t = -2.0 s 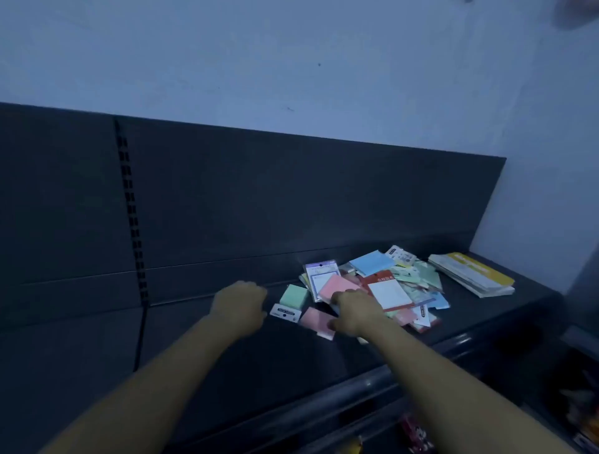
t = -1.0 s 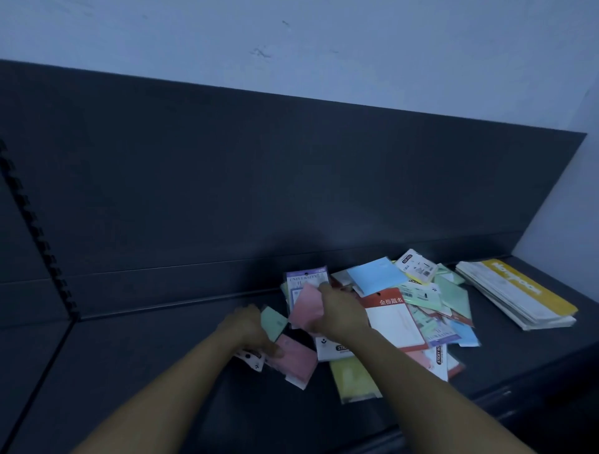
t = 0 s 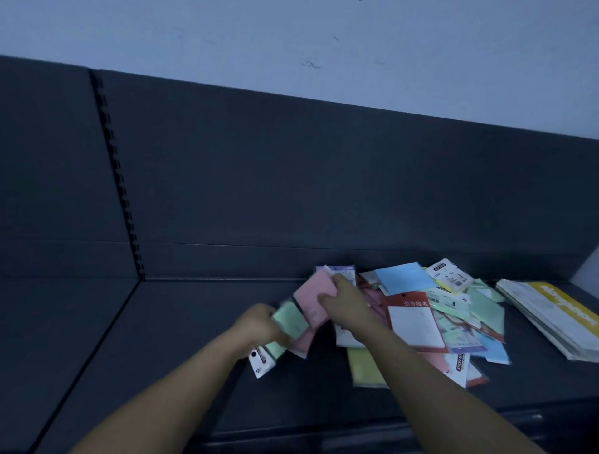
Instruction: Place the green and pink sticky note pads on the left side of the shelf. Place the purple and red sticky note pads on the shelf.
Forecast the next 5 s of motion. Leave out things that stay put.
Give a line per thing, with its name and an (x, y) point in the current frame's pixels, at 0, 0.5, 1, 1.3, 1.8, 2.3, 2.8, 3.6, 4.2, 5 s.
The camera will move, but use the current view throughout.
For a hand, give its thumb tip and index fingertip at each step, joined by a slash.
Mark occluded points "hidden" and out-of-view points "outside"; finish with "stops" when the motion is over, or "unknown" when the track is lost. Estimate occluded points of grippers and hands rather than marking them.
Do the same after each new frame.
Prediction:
small green sticky note pad with white header: (283, 332) (119, 323) outside outside outside outside outside outside outside hidden
square pink sticky note pad: (314, 297) (189, 292) outside outside outside outside outside outside outside hidden
small pink sticky note pad: (302, 343) (155, 309) outside outside outside outside outside outside outside hidden
left hand: (292, 345)/(287, 329) (140, 312)/(137, 310) outside outside outside outside outside outside outside (42, 313)/(68, 304)
right hand: (323, 295)/(326, 278) (205, 293)/(203, 279) outside outside outside outside outside outside outside (82, 371)/(121, 344)

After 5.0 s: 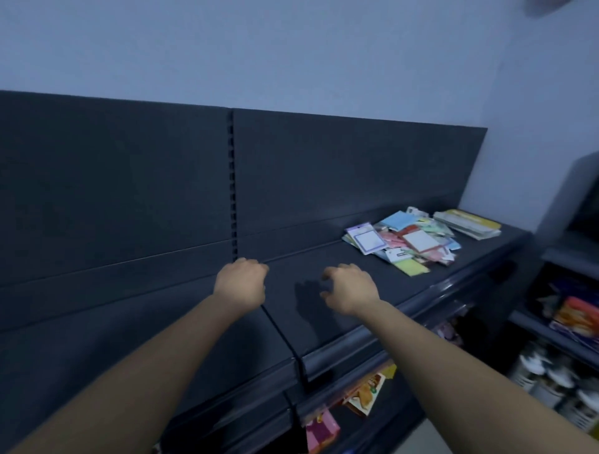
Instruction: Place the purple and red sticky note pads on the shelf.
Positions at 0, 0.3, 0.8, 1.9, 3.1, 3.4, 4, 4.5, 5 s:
purple-bordered sticky note pad: (366, 238) (366, 238) (366, 238) (379, 221) (388, 230) (387, 226) (359, 226) (296, 262) (185, 336)
red and white sticky note pad: (419, 240) (419, 240) (419, 240) (404, 233) (418, 235) (416, 228) (383, 215) (329, 238) (233, 287)
light blue sticky note pad: (399, 220) (399, 220) (399, 220) (399, 220) (394, 214) (392, 209) (354, 205) (283, 233) (169, 291)
left hand: (259, 277)/(262, 272) (322, 255)/(322, 251) (365, 242)/(364, 240) (377, 221)/(379, 218) (391, 223)/(385, 226) (387, 219)/(382, 217) (354, 218)/(352, 218) (294, 249)/(283, 253) (176, 317)/(162, 325)
right hand: (322, 289)/(324, 274) (369, 268)/(372, 256) (409, 247)/(412, 243) (400, 226)/(405, 222) (406, 226)/(415, 224) (410, 217)/(414, 217) (378, 212)/(384, 210) (324, 231)/(325, 228) (230, 275)/(232, 272)

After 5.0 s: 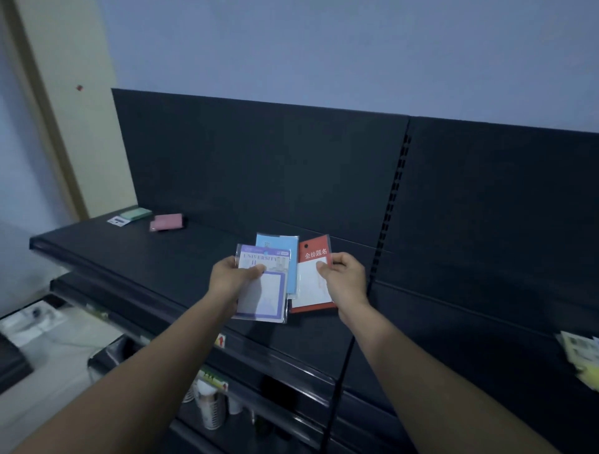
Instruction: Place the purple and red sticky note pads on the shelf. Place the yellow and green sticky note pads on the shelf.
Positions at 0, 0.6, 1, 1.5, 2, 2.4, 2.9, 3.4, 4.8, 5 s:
purple-bordered sticky note pad: (262, 284) (208, 262) (200, 255) (201, 241) (251, 243) (265, 260) (267, 260) (259, 256) stops
red and white sticky note pad: (313, 274) (256, 250) (241, 244) (238, 235) (277, 239) (307, 265) (310, 277) stops
light blue sticky note pad: (280, 251) (223, 238) (215, 235) (221, 243) (211, 241) stops
left hand: (264, 267)/(257, 267) (210, 245)/(201, 247) (202, 239)/(191, 241) (203, 227)/(196, 226) (246, 227)/(246, 226) (271, 249)/(259, 237) (271, 265)/(269, 250) (285, 264)/(285, 252) outside outside
right hand: (321, 265)/(322, 263) (262, 238)/(263, 237) (247, 235)/(247, 234) (243, 228)/(244, 227) (287, 236)/(287, 232) (319, 259)/(319, 257) (323, 272)/(330, 271) (338, 276)/(343, 273) outside outside

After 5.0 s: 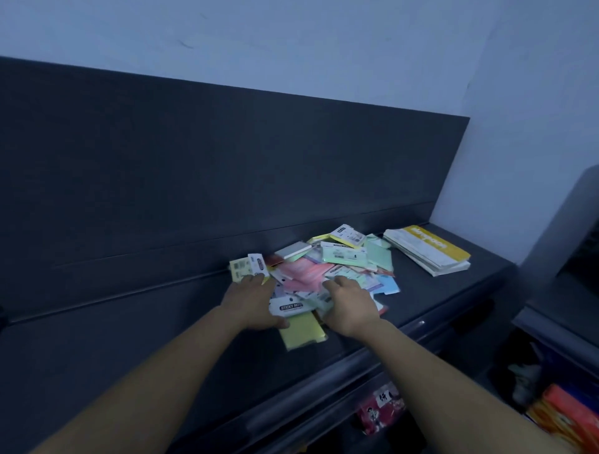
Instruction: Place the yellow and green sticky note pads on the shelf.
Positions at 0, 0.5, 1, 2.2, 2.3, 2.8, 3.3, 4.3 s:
yellow sticky note pad with white header: (248, 268) (248, 268) (254, 267) (51, 334) outside outside hidden hidden
wide green sticky note pad: hidden hidden hidden (157, 336) (103, 365) hidden hidden hidden
large pink sticky note pad: (309, 271) (309, 271) (293, 255) (114, 294) (66, 308) outside hidden hidden
left hand: (288, 323)/(276, 277) (281, 306)/(271, 254) (255, 276)/(242, 265) (33, 341)/(36, 340) outside outside unknown
right hand: (320, 310)/(323, 285) (307, 270)/(301, 256) (318, 301)/(311, 283) (157, 290)/(147, 295) (119, 304)/(107, 311) outside unknown

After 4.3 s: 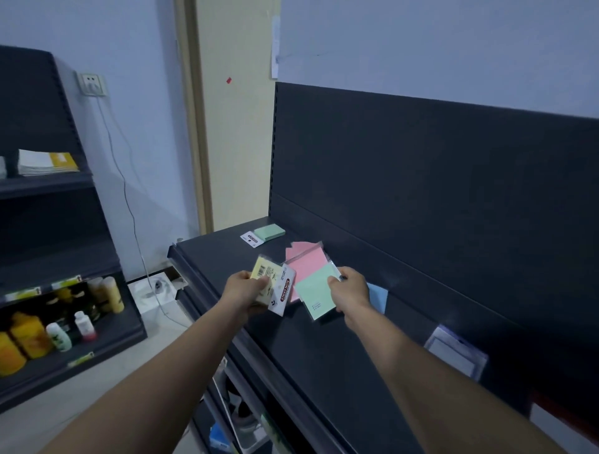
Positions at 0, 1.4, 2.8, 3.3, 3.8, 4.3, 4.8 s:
purple-bordered sticky note pad: (456, 354) (456, 354) (504, 393) (524, 410) stops
red and white sticky note pad: (564, 426) (564, 426) (564, 426) (564, 426) (564, 426) (564, 426) outside
yellow sticky note pad with white header: (272, 284) (261, 230) (432, 338) (449, 354) (456, 355) (441, 329) (435, 338)
wide green sticky note pad: (318, 291) hidden (295, 245) (295, 245) (295, 245) (295, 245) hidden
large pink sticky note pad: (305, 264) (293, 272) stops
left hand: (266, 278)/(264, 280) (253, 228)/(255, 226) (428, 345)/(425, 317) (442, 362)/(435, 342) (466, 375)/(446, 335) (422, 312)/(436, 300) (493, 413)/(511, 405)
right hand: (334, 277)/(327, 275) (266, 231)/(267, 235) (475, 397)/(494, 365) (496, 415)/(512, 381) (491, 415)/(512, 383) (490, 416)/(510, 383) outside

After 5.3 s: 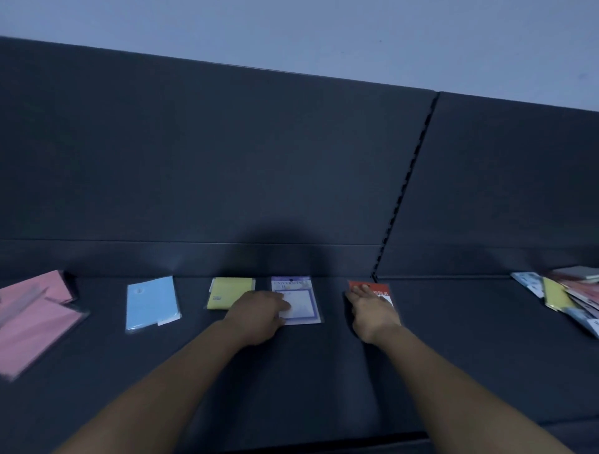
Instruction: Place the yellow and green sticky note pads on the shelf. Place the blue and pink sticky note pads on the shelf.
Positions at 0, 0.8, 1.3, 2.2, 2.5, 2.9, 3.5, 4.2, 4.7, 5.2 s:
blue sticky note pad with white header: hidden outside outside outside (597, 296) (595, 292) (553, 300) (374, 364) (249, 368) (155, 330)
pink sticky note packs with white label: hidden outside outside (593, 286) outside outside (544, 267) (383, 311) (258, 321) (188, 291)
pale lilac flat note pack: hidden hidden hidden hidden outside (597, 293) (560, 333) (560, 333) hidden hidden
left hand: (285, 314)/(289, 305) (463, 310)/(454, 303) (584, 328)/(567, 309) (568, 299)/(586, 294) (558, 293)/(566, 287) (558, 298)/(560, 294) (523, 305)/(511, 300) (353, 364)/(338, 361) (229, 361)/(223, 357) (148, 350)/(142, 336)
right hand: (359, 311)/(347, 282) (530, 337)/(524, 314) outside outside outside outside (568, 256)/(555, 260) (412, 299)/(400, 292) (294, 310)/(276, 306) (228, 283)/(215, 285)

